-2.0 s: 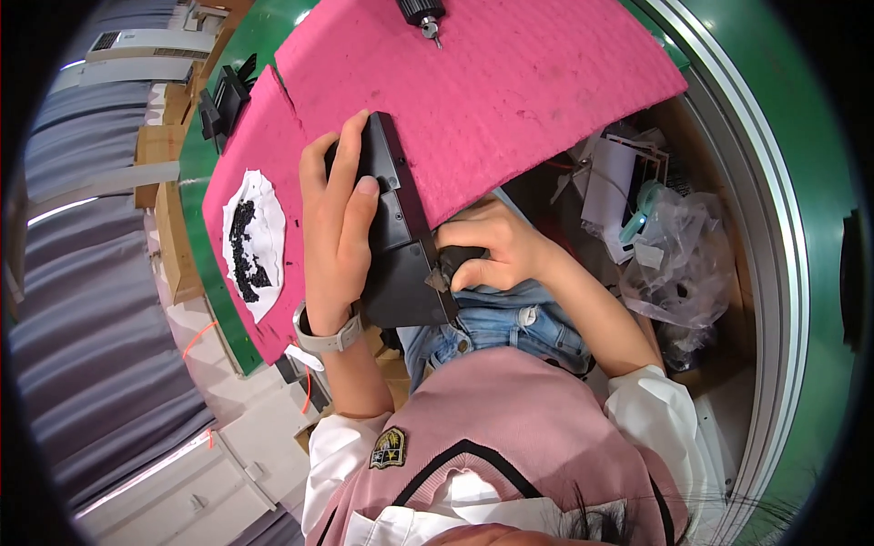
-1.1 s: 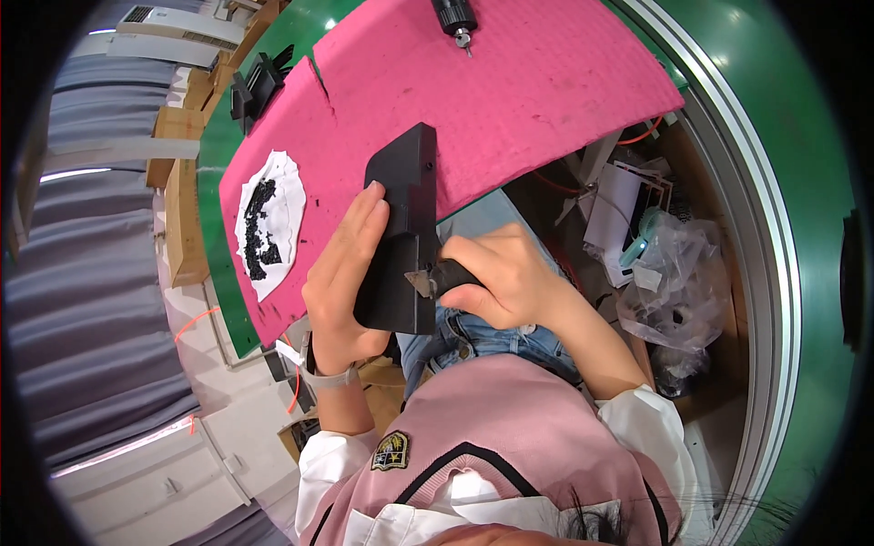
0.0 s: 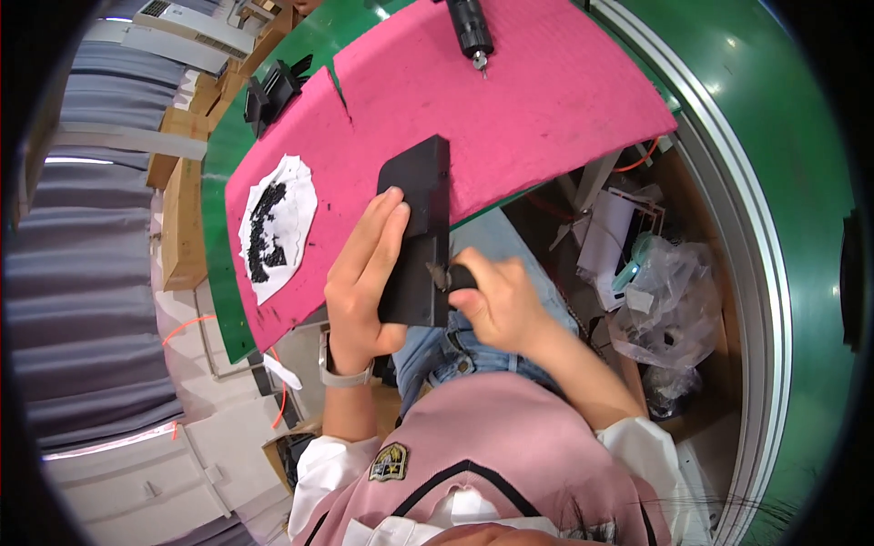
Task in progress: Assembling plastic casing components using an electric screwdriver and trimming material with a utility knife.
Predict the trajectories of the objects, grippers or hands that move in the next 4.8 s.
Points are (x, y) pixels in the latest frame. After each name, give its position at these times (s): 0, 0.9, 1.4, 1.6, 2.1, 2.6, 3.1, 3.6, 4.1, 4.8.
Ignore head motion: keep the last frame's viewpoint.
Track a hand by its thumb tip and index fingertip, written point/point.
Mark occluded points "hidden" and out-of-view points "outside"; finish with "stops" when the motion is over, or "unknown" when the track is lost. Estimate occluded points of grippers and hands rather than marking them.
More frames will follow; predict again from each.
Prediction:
utility knife with black wrapped handle: (457, 278) (462, 274) (456, 262) (458, 271) (462, 284) (461, 286) (453, 269) (451, 273) (504, 248) (506, 261)
left hand: (408, 299)/(401, 208) (406, 289)/(406, 204) (409, 295)/(398, 203) (415, 297)/(400, 203) (415, 293)/(400, 203) (427, 313)/(394, 200) (399, 285)/(390, 203) (403, 283)/(391, 205) (438, 299)/(396, 202) (431, 283)/(413, 212)
right hand: (441, 309)/(455, 280) (449, 309)/(458, 276) (447, 283)/(458, 242) (442, 295)/(450, 273) (476, 268)/(447, 303) (478, 276)/(449, 303) (449, 289)/(466, 256) (450, 279)/(450, 277) (450, 268)/(465, 250) (465, 268)/(479, 257)

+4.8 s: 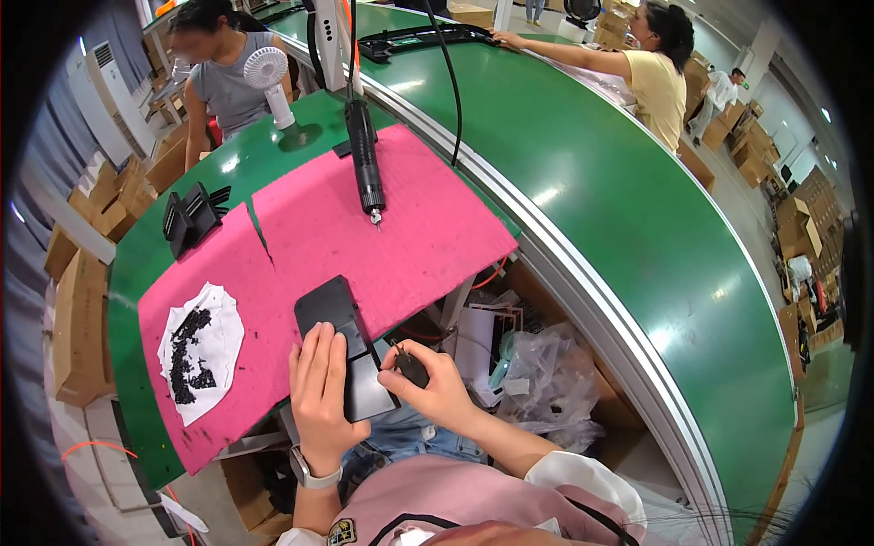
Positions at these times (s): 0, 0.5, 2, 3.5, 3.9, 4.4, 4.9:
black plastic casing panel: (352, 349) (343, 376) (372, 443) stops
utility knife with black wrapped handle: (410, 367) (432, 347) (380, 419) (382, 425) (378, 421) stops
left hand: (353, 394)/(338, 337) (301, 405)/(288, 385) (388, 428)/(382, 411) (358, 398)/(364, 411) (356, 399)/(357, 415) (356, 402)/(367, 410) (352, 397)/(361, 407)
right hand: (381, 377)/(388, 368) (419, 368)/(413, 340) (377, 438)/(377, 410) (375, 444)/(382, 411) (374, 438)/(382, 405) (370, 435)/(376, 403) (373, 431)/(378, 397)

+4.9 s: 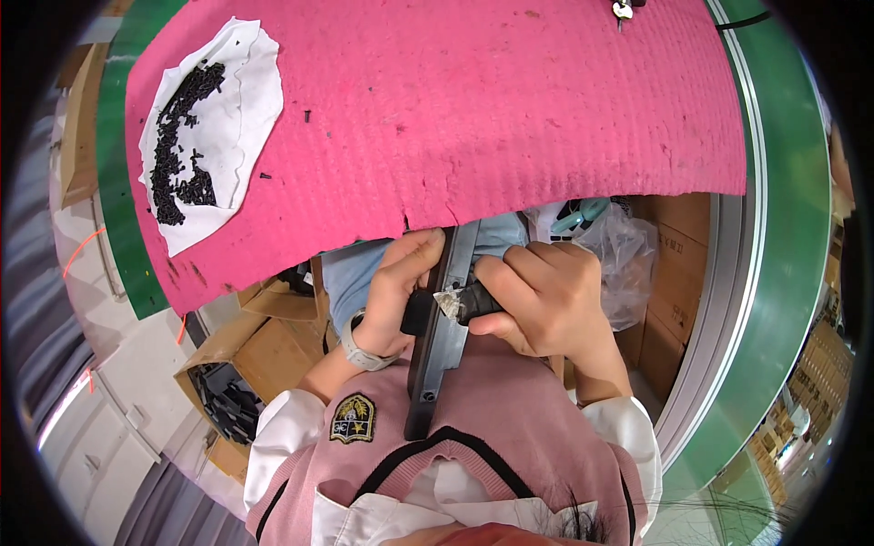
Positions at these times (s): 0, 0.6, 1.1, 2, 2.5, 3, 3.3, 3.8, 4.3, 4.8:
black plastic casing panel: (442, 322) (442, 320) (442, 319) (442, 313) (442, 308) (444, 310) (443, 312) (428, 338) (466, 340) (407, 183)
utility knife with black wrapped handle: (474, 300) (478, 298) (498, 272) (514, 311) (512, 286) (512, 269) (529, 273) (575, 271) (590, 298) (502, 279)
left hand: (437, 235)/(447, 256) (437, 233)/(455, 248) (445, 235)/(457, 260) (430, 227)/(448, 246) (442, 246)/(454, 259) (434, 231)/(455, 245) (430, 227)/(454, 246) (374, 247)/(408, 224) (380, 436)/(383, 380) (346, 91)/(346, 56)
right hand: (464, 325)/(489, 271) (470, 327)/(500, 267) (484, 300)/(519, 245) (474, 289)/(480, 276) (475, 284)/(486, 266) (479, 268)/(488, 266) (489, 272)/(497, 274) (539, 273)/(532, 278) (574, 317)/(520, 244) (472, 295)/(464, 254)

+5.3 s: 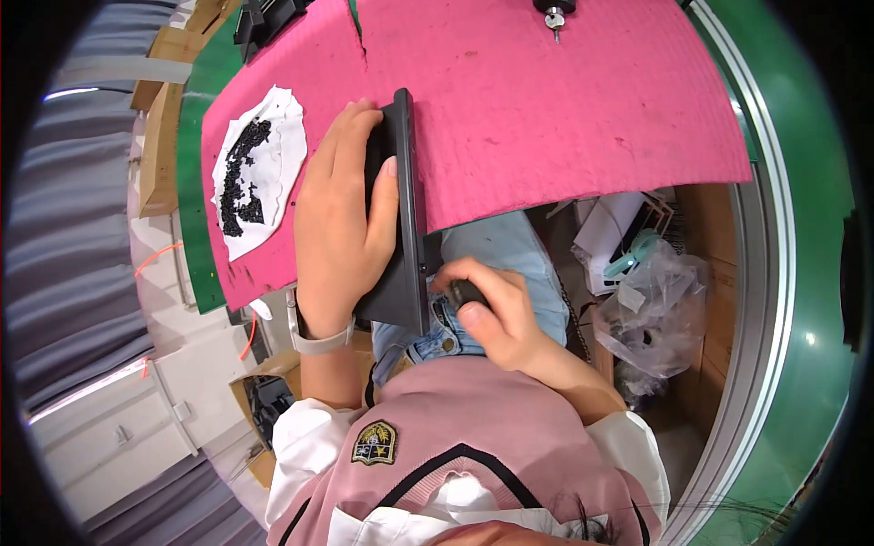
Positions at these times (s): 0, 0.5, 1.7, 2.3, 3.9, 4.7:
utility knife with black wrapped handle: (467, 295) (446, 293) (431, 283) (432, 288) (429, 278) (438, 272)
right hand: (458, 313)/(444, 275) (425, 325)/(433, 293) (420, 301)/(422, 294) (419, 298)/(424, 301) (414, 297)/(427, 291) (418, 295)/(432, 255)

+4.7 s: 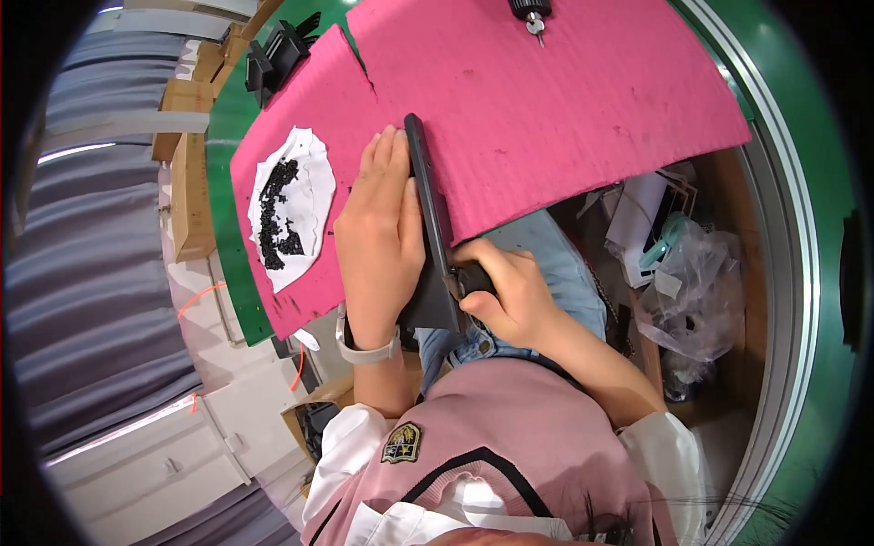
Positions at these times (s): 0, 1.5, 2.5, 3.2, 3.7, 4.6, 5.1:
black plastic casing panel: (433, 229) (417, 234) (430, 233) (464, 252) (457, 247) (449, 248) (454, 242)
utility knife with black wrapped handle: (471, 280) (460, 289) (461, 283) (495, 321) (484, 306) (473, 306) (477, 300)
left hand: (406, 184)/(404, 136) (388, 187)/(394, 138) (400, 190)/(400, 137) (436, 212)/(435, 150) (429, 201)/(435, 140) stops
right hand: (454, 303)/(465, 265) (455, 311)/(452, 282) (447, 306)/(450, 284) (479, 344)/(481, 316) (476, 322)/(465, 315) (464, 325)/(465, 305) (468, 326)/(469, 299)

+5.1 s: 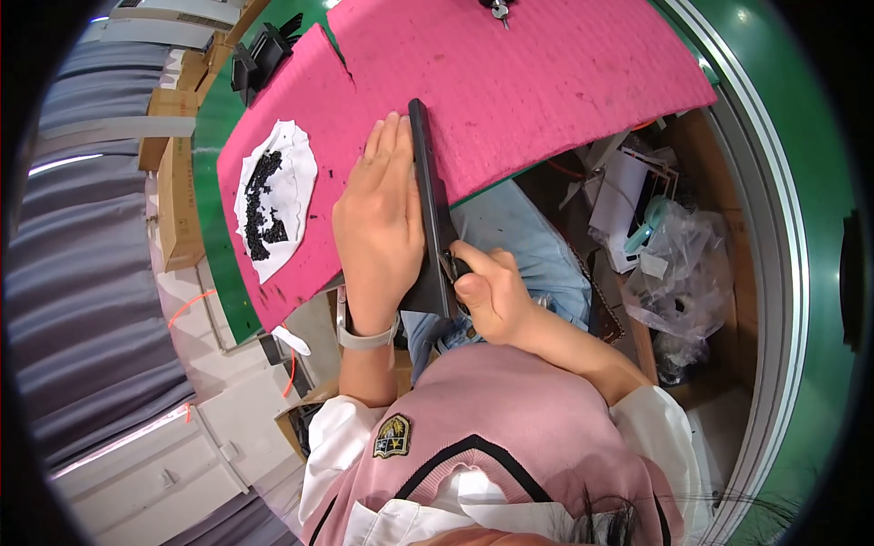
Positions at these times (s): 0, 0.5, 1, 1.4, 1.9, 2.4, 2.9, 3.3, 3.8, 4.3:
black plastic casing panel: (432, 216) (434, 216) (435, 208) (431, 210) (400, 204) (433, 254) (493, 292) (488, 234) (485, 229) (481, 222)
utility knife with black wrapped handle: (457, 270) (460, 264) (463, 261) (458, 256) (454, 247) (477, 320) (534, 346) (507, 256) (506, 239) (501, 233)
left hand: (408, 175)/(407, 120) (409, 174)/(406, 121) (405, 164)/(401, 116) (405, 164)/(403, 116) (347, 190)/(355, 148) (431, 300)/(414, 285) (488, 361)/(488, 331) (468, 258)/(468, 240) (461, 245)/(472, 217) (465, 236)/(467, 218)
right hand: (448, 293)/(450, 273) (438, 290)/(460, 249) (447, 276)/(464, 272) (440, 274)/(464, 244) (433, 270)/(456, 238) (459, 338)/(464, 302) (525, 381)/(528, 346) (504, 261)/(508, 275) (505, 242)/(502, 261) (490, 241)/(502, 249)

